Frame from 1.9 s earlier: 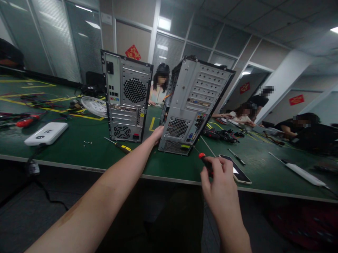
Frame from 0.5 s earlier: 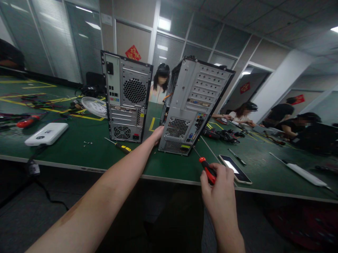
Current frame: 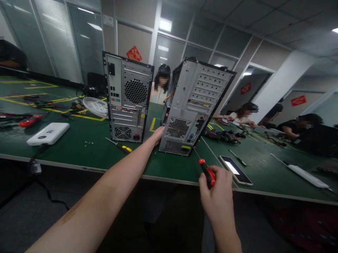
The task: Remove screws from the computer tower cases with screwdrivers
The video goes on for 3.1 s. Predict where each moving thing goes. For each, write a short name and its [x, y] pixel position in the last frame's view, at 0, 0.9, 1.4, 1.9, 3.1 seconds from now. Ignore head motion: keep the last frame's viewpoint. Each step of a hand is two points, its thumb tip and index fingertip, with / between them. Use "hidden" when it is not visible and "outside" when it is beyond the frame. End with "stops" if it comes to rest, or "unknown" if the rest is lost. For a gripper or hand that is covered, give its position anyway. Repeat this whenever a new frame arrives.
right hand: [204, 172]/[206, 168] [211, 171]/[209, 167] stops

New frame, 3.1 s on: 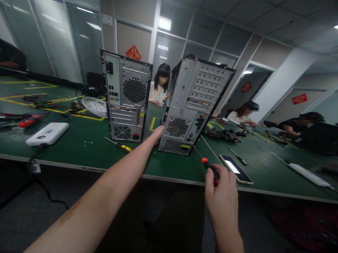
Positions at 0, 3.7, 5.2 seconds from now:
red and black screwdriver: [206, 163] [190, 154] [189, 154]
right hand: [209, 169]/[208, 166] [189, 151]/[192, 154] [188, 151]/[191, 153]

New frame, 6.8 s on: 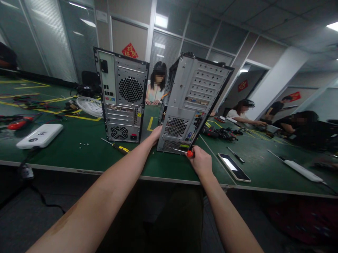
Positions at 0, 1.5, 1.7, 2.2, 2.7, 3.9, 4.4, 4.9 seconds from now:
red and black screwdriver: [190, 153] [210, 169] [209, 168] [208, 168] [207, 167] [203, 157] [203, 157] [204, 160]
right hand: [189, 150]/[191, 153] [210, 172]/[211, 168] [208, 172]/[210, 168] [207, 171]/[209, 168] [206, 170]/[208, 167] [203, 158]/[206, 160] [204, 159]/[204, 159] [206, 166]/[207, 164]

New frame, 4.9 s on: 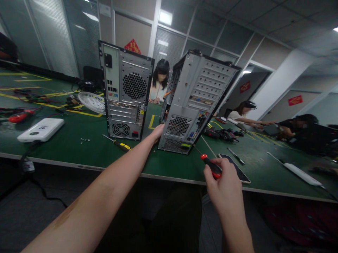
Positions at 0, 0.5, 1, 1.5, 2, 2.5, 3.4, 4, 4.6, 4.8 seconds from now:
right hand: [207, 165]/[209, 164] [205, 168]/[207, 167] [208, 167]/[209, 171] [207, 168]/[207, 164] [206, 163]/[208, 165] [210, 164]/[210, 169] [209, 162]/[209, 165] [209, 162]/[211, 161] [205, 161]/[208, 162] [206, 161]/[207, 162]

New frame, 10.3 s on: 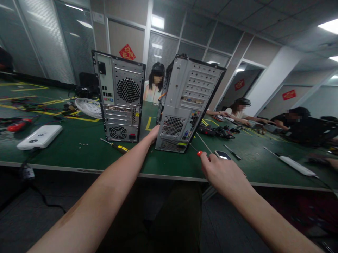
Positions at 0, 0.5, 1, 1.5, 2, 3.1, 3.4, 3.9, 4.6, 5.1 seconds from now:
red and black screwdriver: [200, 154] [202, 157] [202, 158] [203, 159] [200, 156] [203, 160] stops
right hand: [208, 163]/[203, 157] [202, 161]/[203, 158] [202, 160]/[202, 160] [203, 166]/[205, 163] [207, 163]/[204, 159] [203, 161]/[204, 162] [205, 166]/[210, 162] [202, 162]/[206, 160] [207, 160]/[208, 165] [205, 163]/[210, 164]

